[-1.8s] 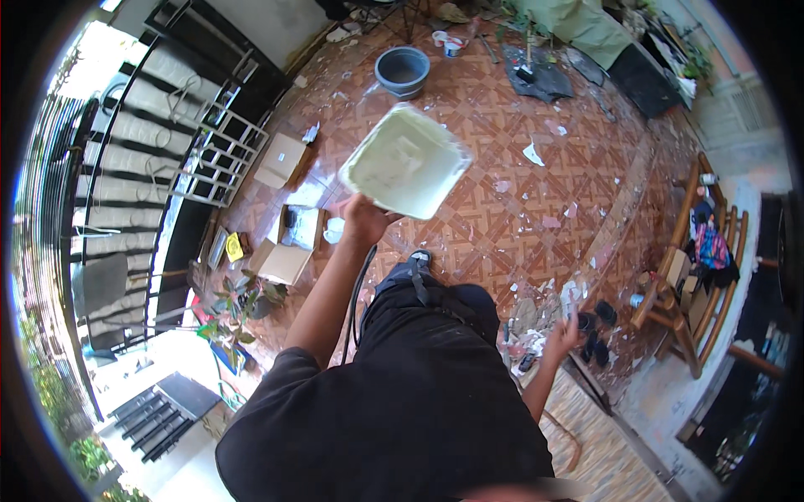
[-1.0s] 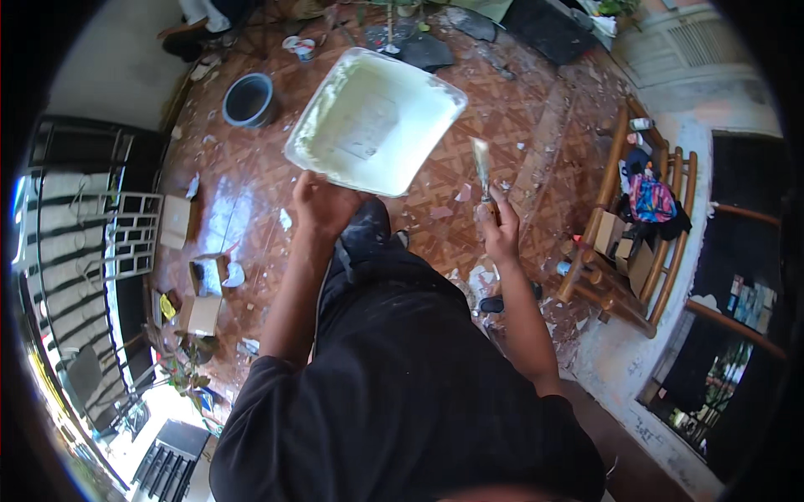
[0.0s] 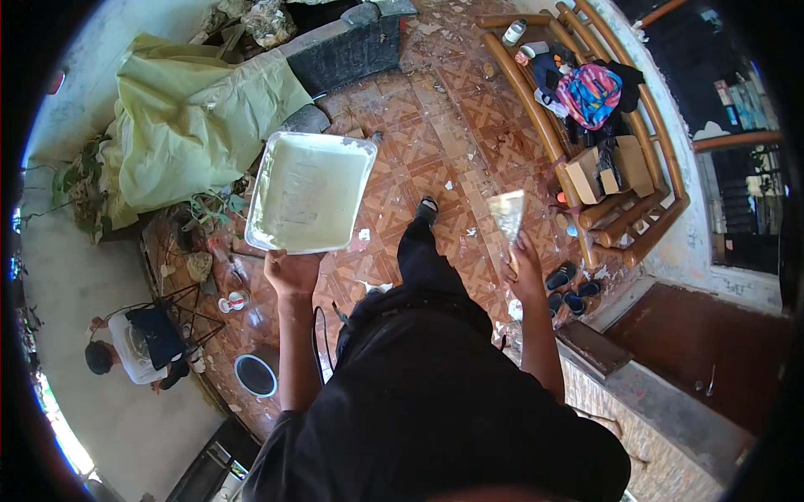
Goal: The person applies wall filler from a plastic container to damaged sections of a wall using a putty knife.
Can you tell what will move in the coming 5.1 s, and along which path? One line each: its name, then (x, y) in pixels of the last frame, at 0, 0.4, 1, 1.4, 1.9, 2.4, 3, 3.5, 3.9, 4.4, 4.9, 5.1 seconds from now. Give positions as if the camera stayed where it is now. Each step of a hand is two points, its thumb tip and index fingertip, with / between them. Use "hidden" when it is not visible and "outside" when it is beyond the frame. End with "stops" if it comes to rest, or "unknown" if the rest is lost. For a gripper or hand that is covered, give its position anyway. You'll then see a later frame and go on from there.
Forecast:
square plastic container of wall filler: (310, 192) (298, 65) outside outside outside outside outside outside outside outside outside outside
putty knife with wooden handle: (510, 232) (573, 124) (525, 50) outside outside outside outside outside outside outside outside outside
left hand: (278, 250)/(291, 208) (265, 102)/(281, 84) outside outside outside outside outside outside outside outside outside outside
right hand: (512, 246)/(509, 229) (570, 134)/(570, 125) (527, 59)/(527, 57) outside outside outside outside outside outside outside outside outside

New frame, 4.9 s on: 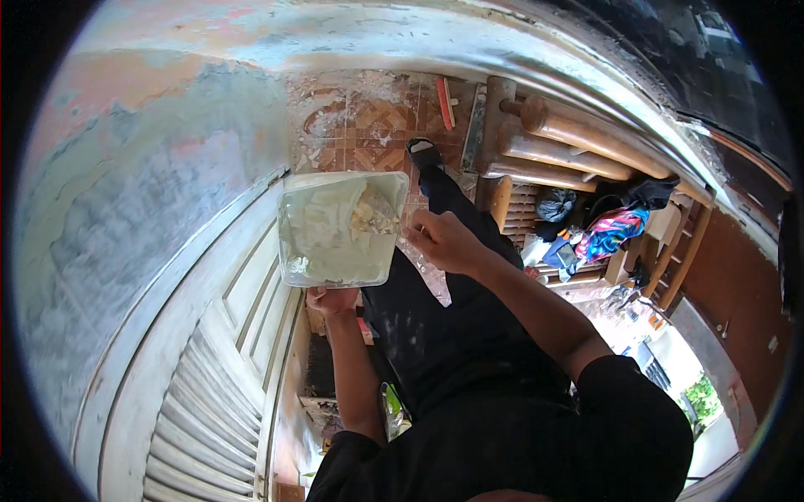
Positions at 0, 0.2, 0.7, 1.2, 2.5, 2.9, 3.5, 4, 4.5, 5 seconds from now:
square plastic container of wall filler: (342, 230) (348, 232) (334, 234) (335, 239) (275, 264) (299, 260) (326, 223) (298, 206) (300, 209) (284, 199)
putty knife with wooden handle: (392, 223) (395, 229) (386, 244) (384, 258) (319, 304) (348, 294) (377, 224) (330, 175) (330, 177) (316, 163)
left hand: (320, 291)/(320, 246) (319, 288)/(321, 247) (311, 289)/(314, 249) (308, 289)/(316, 251) (245, 294)/(257, 272) (274, 311)/(287, 270) (310, 281)/(308, 242) (314, 261)/(294, 232) (321, 261)/(301, 233) (308, 242)/(287, 211)
right hand: (404, 239)/(414, 239) (402, 243)/(410, 241) (469, 197)/(466, 200) (485, 212)/(486, 211) (504, 229)/(503, 231) (492, 228)/(498, 229) (469, 176)/(462, 159) (467, 150)/(458, 138) (397, 133)/(395, 129) (332, 165)/(336, 147)

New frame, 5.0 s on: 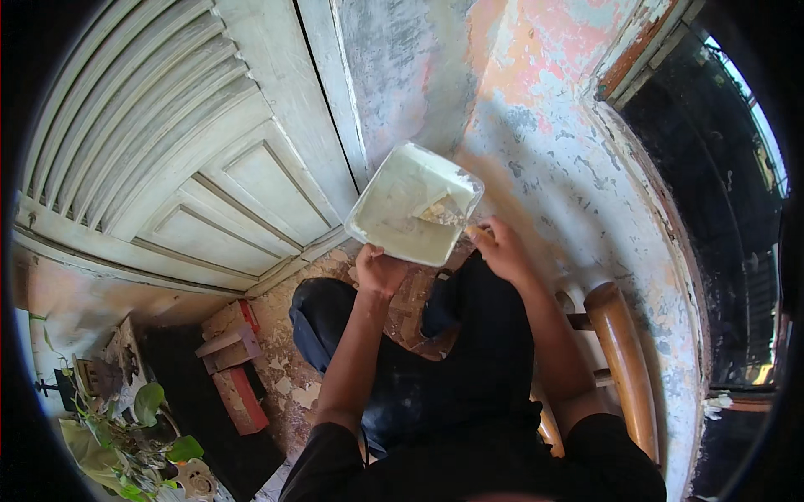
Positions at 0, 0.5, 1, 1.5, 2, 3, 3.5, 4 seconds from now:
square plastic container of wall filler: (415, 205) (424, 206) (426, 212) (434, 219) (429, 204) (423, 201) stops
putty knife with wooden handle: (460, 221) (474, 219) (459, 212) (450, 204) (471, 213) (491, 138) (493, 116) (494, 120)
left hand: (378, 249)/(394, 217) (390, 244)/(409, 215) (396, 243)/(413, 219) (405, 246)/(422, 224) (397, 234)/(416, 214) (394, 234)/(410, 212) (391, 238)/(403, 218) (395, 238)/(407, 219)
right hand: (470, 234)/(479, 233) (494, 227)/(493, 220) (474, 221)/(474, 216) (466, 213)/(466, 208) (494, 231)/(484, 223) (499, 155)/(498, 149) (500, 128)/(498, 130) (501, 130)/(498, 134)

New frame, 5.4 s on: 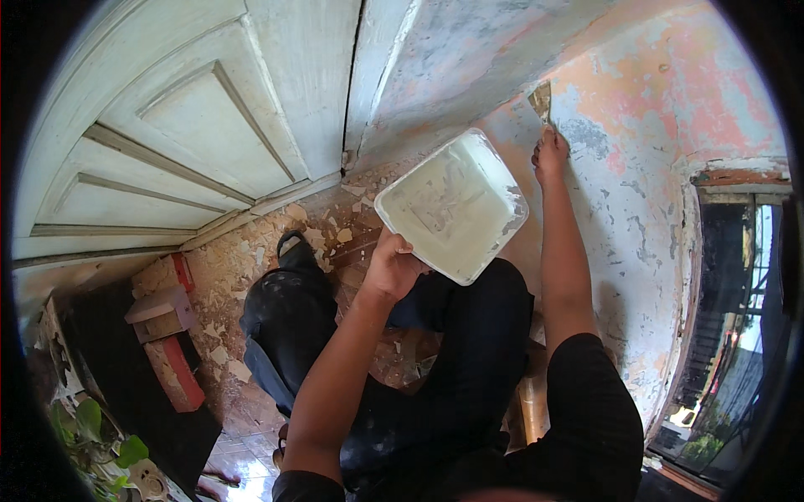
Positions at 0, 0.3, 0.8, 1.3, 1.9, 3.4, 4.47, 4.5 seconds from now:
square plastic container of wall filler: (452, 206) (449, 208) (452, 207) (447, 210) (447, 209) (412, 223) stops
putty knife with wooden handle: (545, 114) (544, 113) (548, 112) (536, 125) (539, 114) (529, 116) (460, 243) (458, 238)
left hand: (408, 244)/(423, 211) (409, 243)/(420, 206) (405, 247)/(422, 215) (399, 248)/(416, 217) (395, 246)/(411, 216) (353, 274)/(370, 231) (366, 286)/(389, 226) (368, 285)/(391, 226)
right hand: (546, 126)/(543, 136) (548, 125)/(544, 135) (544, 128)/(541, 138) (538, 137)/(533, 146) (532, 126)/(525, 130) (517, 130)/(514, 133) (505, 261)/(484, 241) (504, 256)/(483, 238)

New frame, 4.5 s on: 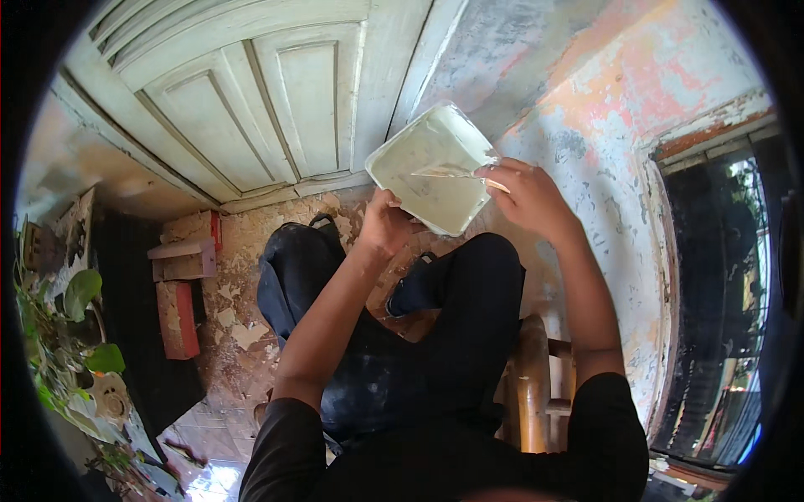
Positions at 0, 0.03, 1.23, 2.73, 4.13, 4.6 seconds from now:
square plastic container of wall filler: (433, 168) (434, 166) (446, 170) (427, 185) (419, 190) (416, 191)
putty knife with wooden handle: (465, 173) (463, 170) (487, 154) (528, 145) (518, 147) (513, 149)
left hand: (396, 199)/(416, 175) (398, 198)/(417, 174) (412, 186)/(428, 176) (386, 209)/(397, 194) (377, 212)/(389, 195) (373, 213)/(386, 197)
right hand: (496, 188)/(481, 173) (495, 185)/(480, 170) (502, 169)/(494, 159) (521, 155)/(525, 150) (502, 152)/(509, 154) (497, 153)/(502, 155)

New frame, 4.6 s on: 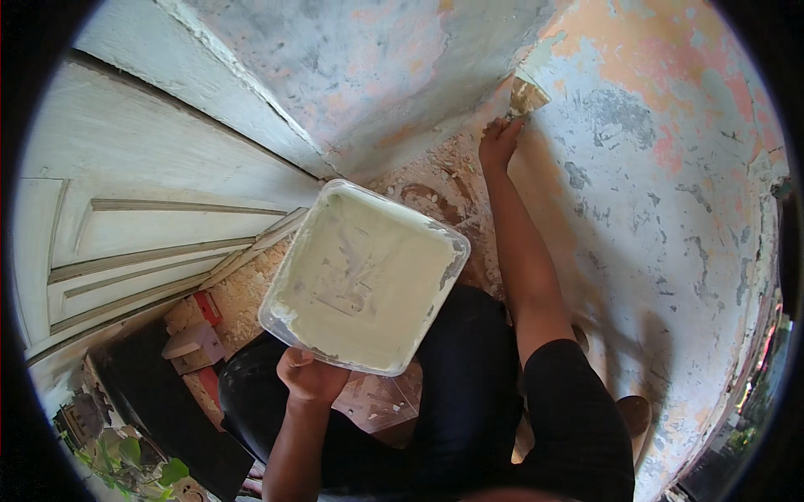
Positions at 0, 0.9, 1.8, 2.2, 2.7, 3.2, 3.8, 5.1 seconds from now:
square plastic container of wall filler: (364, 277) (344, 278) (288, 319) (323, 267) (355, 235) (374, 225) (408, 227) (443, 248)
putty knife with wooden handle: (519, 108) (512, 138) (537, 103) (547, 95) (542, 98) (541, 88) (574, 129) (548, 141)
left hand: (304, 359)/(325, 302) (296, 359)/(310, 296) (242, 398)/(255, 330) (259, 339)/(286, 284) (266, 280)/(303, 234) (281, 263)/(322, 225) (308, 260)/(348, 221) (392, 265)/(419, 231)
right hand: (497, 120)/(504, 119) (494, 153)/(509, 143) (520, 113)/(522, 115) (537, 101)/(530, 107) (524, 102)/(519, 110) (524, 93)/(520, 105) (552, 134)/(562, 142) (551, 172)/(569, 163)

